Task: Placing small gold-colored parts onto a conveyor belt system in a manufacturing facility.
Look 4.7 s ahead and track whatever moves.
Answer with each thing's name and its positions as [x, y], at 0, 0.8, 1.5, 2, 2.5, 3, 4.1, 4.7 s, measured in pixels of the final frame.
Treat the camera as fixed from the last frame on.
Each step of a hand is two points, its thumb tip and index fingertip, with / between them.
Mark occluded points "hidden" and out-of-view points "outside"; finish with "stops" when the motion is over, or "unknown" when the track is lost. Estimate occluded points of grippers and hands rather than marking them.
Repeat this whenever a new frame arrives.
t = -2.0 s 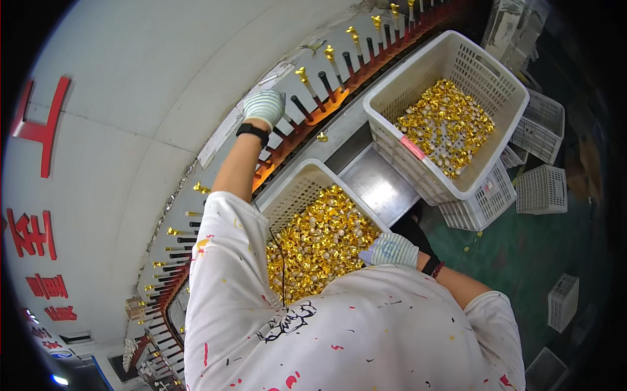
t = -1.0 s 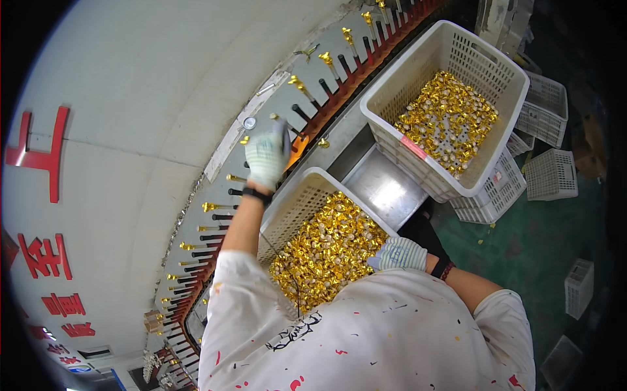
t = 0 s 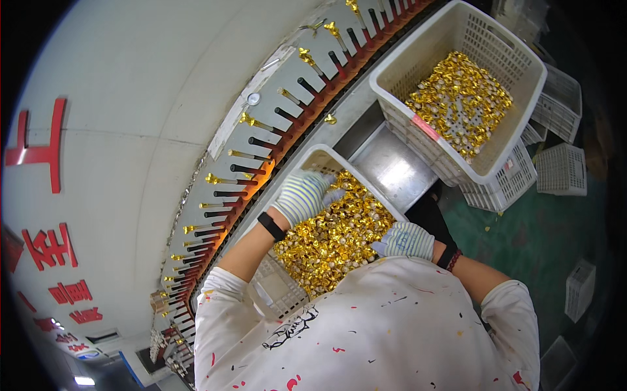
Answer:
small gold part: hidden [338, 17] [302, 45] hidden hidden hidden hidden hidden
small gold part: hidden hidden hidden [334, 23] [301, 48] hidden hidden hidden
left hand: [338, 187]/[327, 180] [321, 147]/[312, 145] [314, 47]/[305, 52] [330, 153]/[321, 156] [316, 56]/[308, 59] [337, 128]/[328, 131] [334, 99]/[331, 93] [318, 117]/[312, 118]

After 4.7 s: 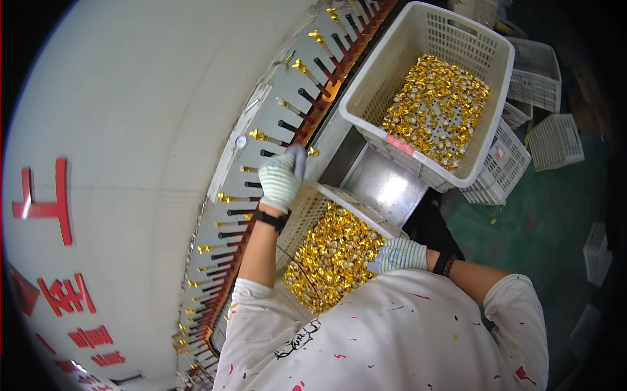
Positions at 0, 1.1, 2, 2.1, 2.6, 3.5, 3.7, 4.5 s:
left hand: [301, 153]/[298, 155] [270, 243]/[272, 247] [274, 247]/[274, 250] [274, 249]/[274, 251] stops
right hand: [379, 267]/[381, 265] [303, 108]/[290, 82] [286, 85]/[287, 69] [294, 96]/[299, 83] [315, 119]/[301, 99] [318, 77]/[308, 58] [311, 68]/[315, 58] [310, 53]/[307, 41]

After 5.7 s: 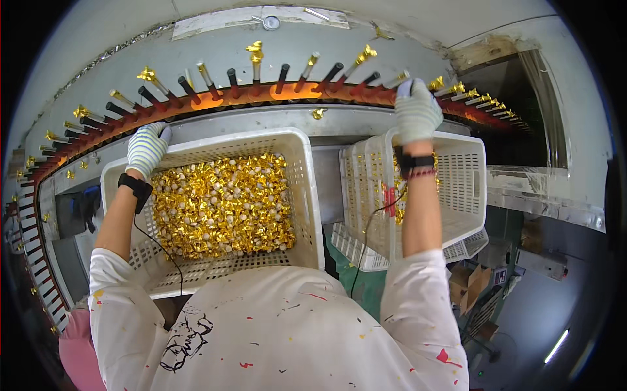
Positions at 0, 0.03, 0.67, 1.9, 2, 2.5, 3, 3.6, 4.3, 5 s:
left hand: [167, 130]/[162, 127] [166, 130]/[162, 127] [166, 131]/[162, 127] [164, 136]/[160, 133] [165, 134]/[161, 131] [167, 132]/[163, 129] [164, 136]/[160, 134] [167, 130]/[162, 126] [170, 118]/[168, 120] [266, 114]/[268, 107]
right hand: [404, 83]/[409, 92] [388, 91]/[393, 96] [423, 69]/[428, 71] [312, 188]/[309, 175] [324, 177]/[321, 160] [428, 66]/[433, 72] [326, 160]/[328, 131] [431, 76]/[431, 84] [334, 178]/[332, 161] [308, 224]/[315, 207]

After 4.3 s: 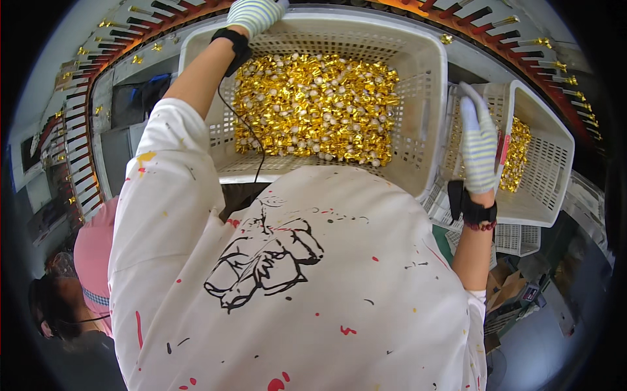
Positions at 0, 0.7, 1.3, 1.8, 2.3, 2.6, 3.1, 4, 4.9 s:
left hand: outside/[279, 2] [403, 19]/[403, 15] [486, 16]/[478, 9] [471, 61]/[465, 51] [477, 14]/[470, 7] [438, 55]/[431, 45] [501, 25]/[491, 16] [501, 22]/[494, 12] [538, 56]/[538, 45]
right hand: [465, 101]/[460, 87] [408, 146]/[419, 132] [407, 145]/[418, 132] [402, 145]/[414, 132] [397, 139]/[404, 133] [399, 143]/[408, 135] [396, 142]/[406, 131] [390, 143]/[402, 132] [387, 145]/[397, 134]

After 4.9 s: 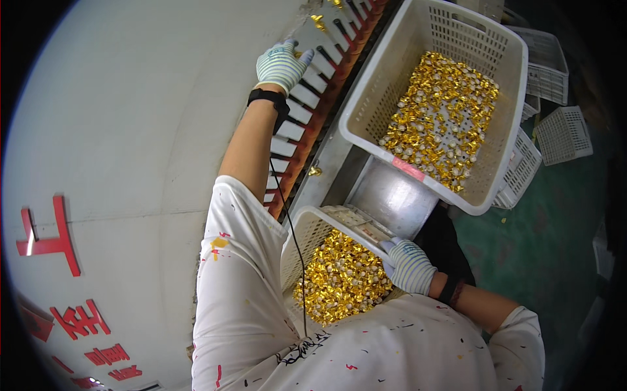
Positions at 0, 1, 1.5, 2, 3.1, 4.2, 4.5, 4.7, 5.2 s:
small gold part: hidden hidden hidden hidden hidden [245, 133] [245, 133] [284, 90] hidden
left hand: [310, 49]/[297, 43] [368, 318]/[372, 312] [335, 300]/[335, 288] [362, 285]/[352, 263] [284, 242]/[285, 243] [284, 244]/[285, 246] [285, 246]/[285, 247] [286, 242]/[286, 244] [285, 248]/[285, 249]
right hand: [386, 264]/[386, 246] [398, 241]/[398, 227] [403, 235]/[404, 224] [349, 186]/[342, 160] [274, 116]/[273, 98] [304, 159]/[300, 150] [286, 121]/[281, 107] [306, 79]/[312, 71] [332, 249]/[329, 235]

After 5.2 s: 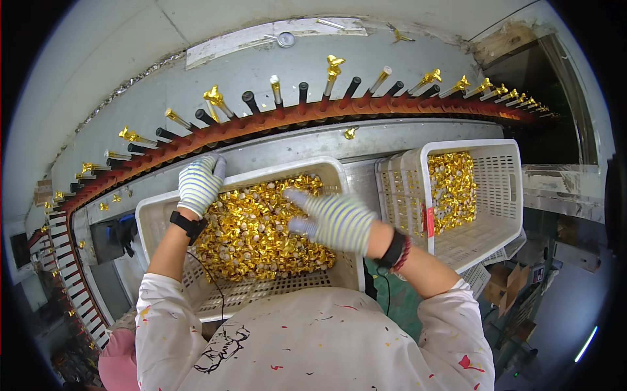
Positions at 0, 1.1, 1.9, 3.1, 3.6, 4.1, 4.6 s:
left hand: [222, 161]/[217, 161] [225, 158]/[219, 160] [222, 158]/[218, 158] [220, 148]/[214, 154] [228, 149]/[225, 149] [283, 268]/[299, 253] [292, 214]/[298, 206]
right hand: [301, 216]/[300, 196] [456, 63]/[465, 58] [460, 74]/[466, 78] [363, 178]/[357, 165] [331, 251]/[327, 244] stops

